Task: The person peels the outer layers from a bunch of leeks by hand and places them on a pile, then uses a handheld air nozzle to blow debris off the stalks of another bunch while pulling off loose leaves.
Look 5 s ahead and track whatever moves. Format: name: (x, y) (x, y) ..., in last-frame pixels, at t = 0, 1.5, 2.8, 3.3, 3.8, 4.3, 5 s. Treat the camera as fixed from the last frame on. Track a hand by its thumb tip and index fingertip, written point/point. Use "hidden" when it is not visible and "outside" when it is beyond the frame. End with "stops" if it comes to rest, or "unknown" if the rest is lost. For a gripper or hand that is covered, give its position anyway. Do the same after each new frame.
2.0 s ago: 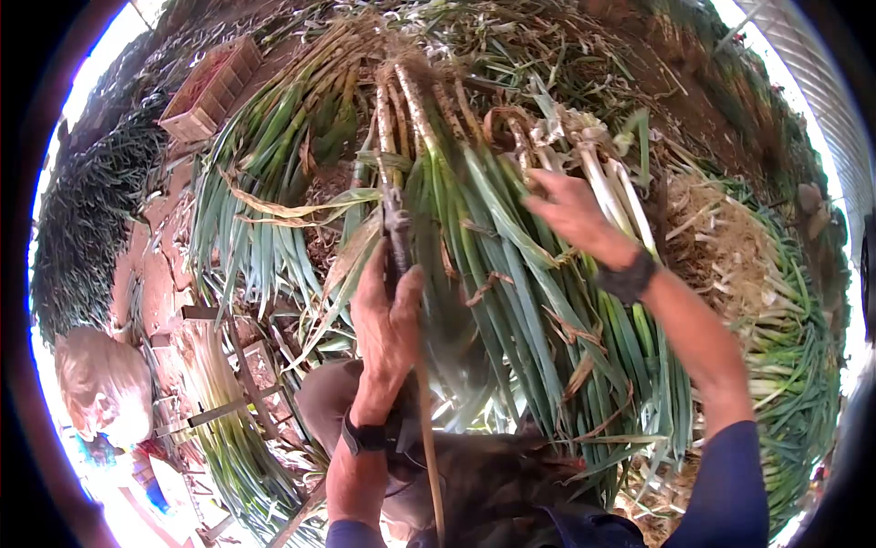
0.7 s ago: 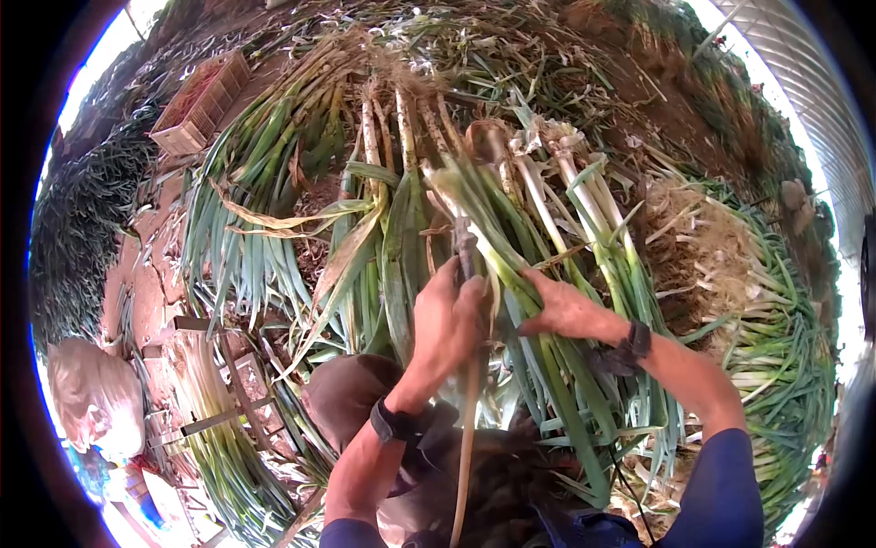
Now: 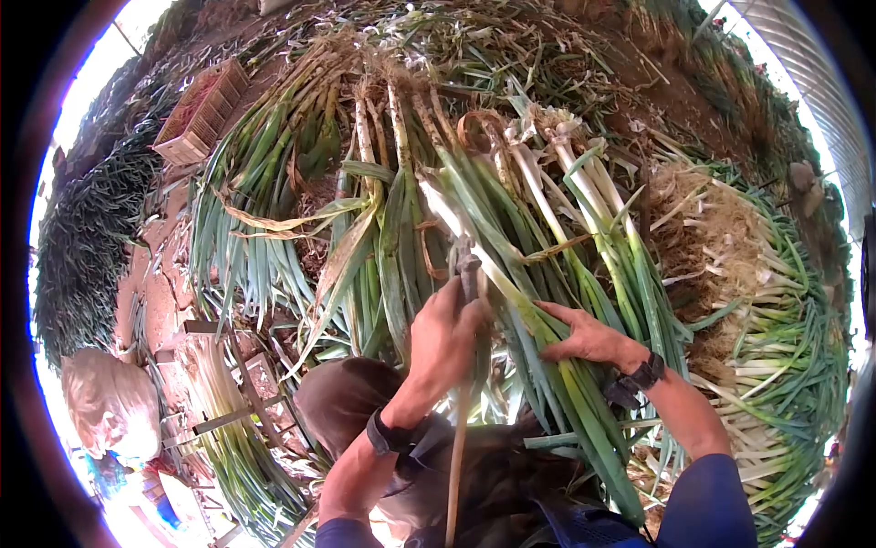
air nozzle with hose: (468, 267) (341, 246) (474, 254) (491, 272) (452, 277) (457, 279) (455, 284)
leek: (520, 301) (598, 235) stops
leek: (407, 174) (400, 174) (499, 250) (508, 240) (491, 226) (473, 233) (472, 230)
loose leek leaf: hidden hidden hidden (527, 334) (503, 234) (395, 130) (395, 130)
left hand: (476, 299)/(461, 278) (362, 285)/(338, 259) (480, 277)/(476, 259) (488, 305)/(485, 286) (452, 311)/(449, 286) (458, 322)/(448, 295) (459, 328)/(448, 297)
right hand: (540, 356)/(531, 299) (393, 258)/(415, 232) (559, 382)/(539, 335) (547, 344)/(542, 281) (556, 155)/(546, 154) (460, 284)/(481, 228) (465, 244)/(473, 227)

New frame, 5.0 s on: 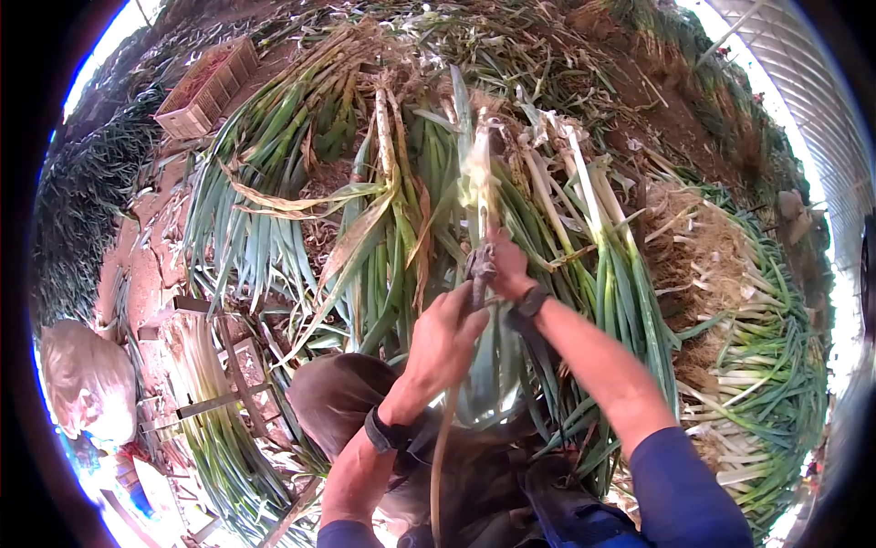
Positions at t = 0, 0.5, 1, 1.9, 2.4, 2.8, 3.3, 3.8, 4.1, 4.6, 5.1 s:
air nozzle with hose: (480, 270) (498, 254) (482, 264) (458, 228) (448, 220) (452, 225) (525, 294) (518, 266) (523, 237) (501, 271) (532, 361)
leek: (485, 226) (538, 281) (526, 308) (665, 250) (623, 259) stops
leek: hidden hidden hidden (505, 179) (485, 179) (498, 192) (547, 225) (532, 258) (536, 261) (537, 281) (532, 286)
left hand: (483, 312)/(470, 284) (503, 290)/(487, 267) (502, 304)/(477, 281) (471, 268)/(442, 240) (462, 263)/(434, 238) (457, 270)/(435, 244) (524, 339)/(512, 305) (521, 297)/(508, 278) (525, 257)/(516, 244) (503, 298)/(491, 276) (531, 408)/(518, 373)
right hand: (475, 239)/(484, 224) (553, 342)/(548, 266) (549, 361)/(541, 301) (669, 259)/(677, 201) (491, 214)/(503, 198) (516, 217)/(521, 197) (582, 289)/(582, 259) (561, 354)/(561, 313) (570, 353)/(575, 331) (627, 167)/(616, 150) (531, 322)/(542, 299)

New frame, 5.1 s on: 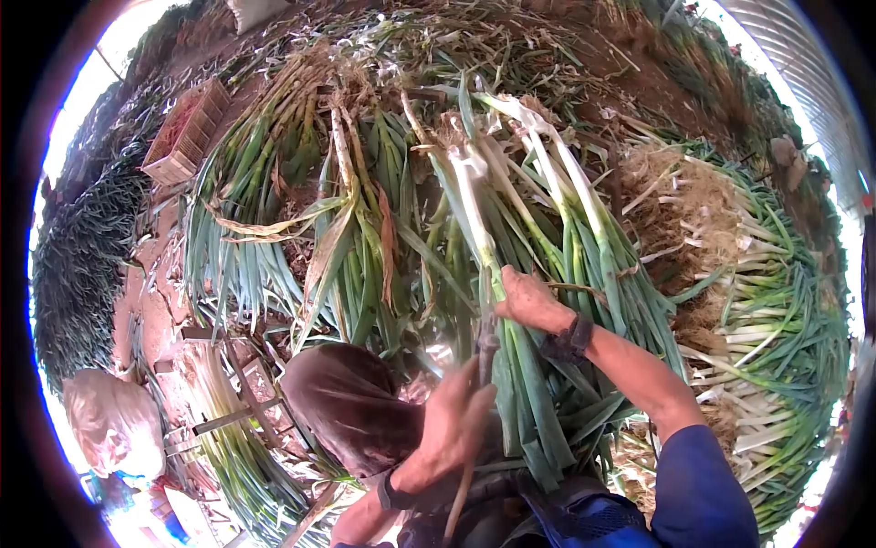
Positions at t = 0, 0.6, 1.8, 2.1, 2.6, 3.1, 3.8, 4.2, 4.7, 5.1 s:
air nozzle with hose: (486, 340) (505, 333) (447, 214) (355, 207) (299, 220) (374, 252) (441, 305) (458, 348) (411, 284) (425, 308)
leek: (490, 267) (513, 276) (640, 145) (601, 231) (598, 240) stops
leek: (349, 192) (349, 192) (349, 192) (349, 192) (354, 199) (396, 211) (437, 257) (438, 268) (456, 302) (488, 325)
left hand: (488, 387)/(475, 353) (510, 377)/(499, 347) (460, 253)/(438, 226) (372, 238)/(354, 222) (314, 254)/(301, 244) (391, 294)/(372, 267) (450, 337)/(437, 315) (464, 395)/(455, 370) (421, 312)/(420, 303) (434, 341)/(430, 320)
right hand: (498, 303)/(508, 280) (522, 306)/(529, 281) (648, 174)/(650, 130) (622, 241)/(610, 211) (357, 252)/(370, 223) (436, 254)/(435, 217) (473, 289)/(468, 277) (478, 318)/(467, 279) (488, 346)/(483, 304) (510, 371)/(501, 319)

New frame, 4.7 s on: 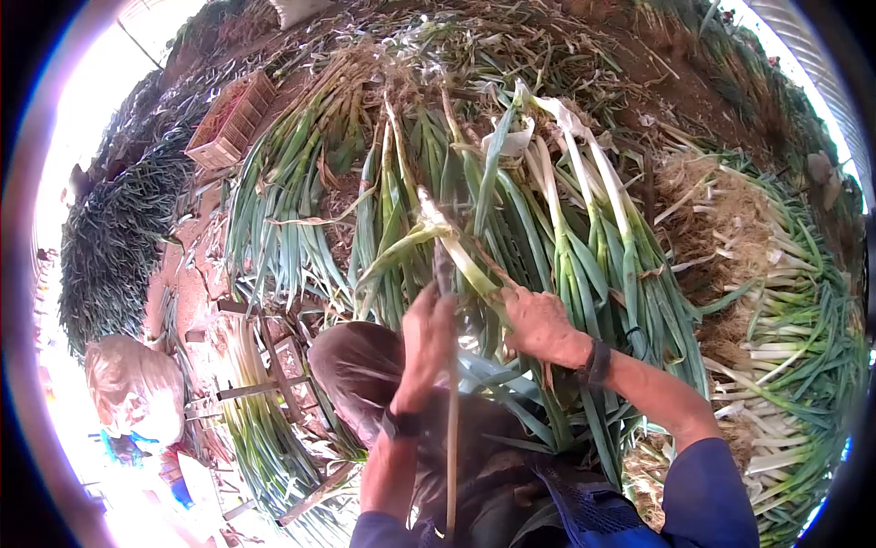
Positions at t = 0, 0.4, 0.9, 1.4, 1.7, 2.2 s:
air nozzle with hose: (443, 267) (455, 290) (438, 256) (448, 257) (450, 260) (524, 286)
leek: (485, 288) (513, 310) (526, 311) (549, 306) (596, 292) (572, 304)
left hand: (450, 293)/(450, 286) (459, 320)/(458, 302) (444, 280)/(448, 275) (454, 281)/(451, 271) (461, 279)/(436, 255) (541, 251)/(535, 249)
right hand: (512, 334)/(511, 293) (530, 359)/(527, 308) (544, 356)/(531, 319) (568, 335)/(542, 313) (606, 329)/(570, 288) (574, 375)/(553, 327)

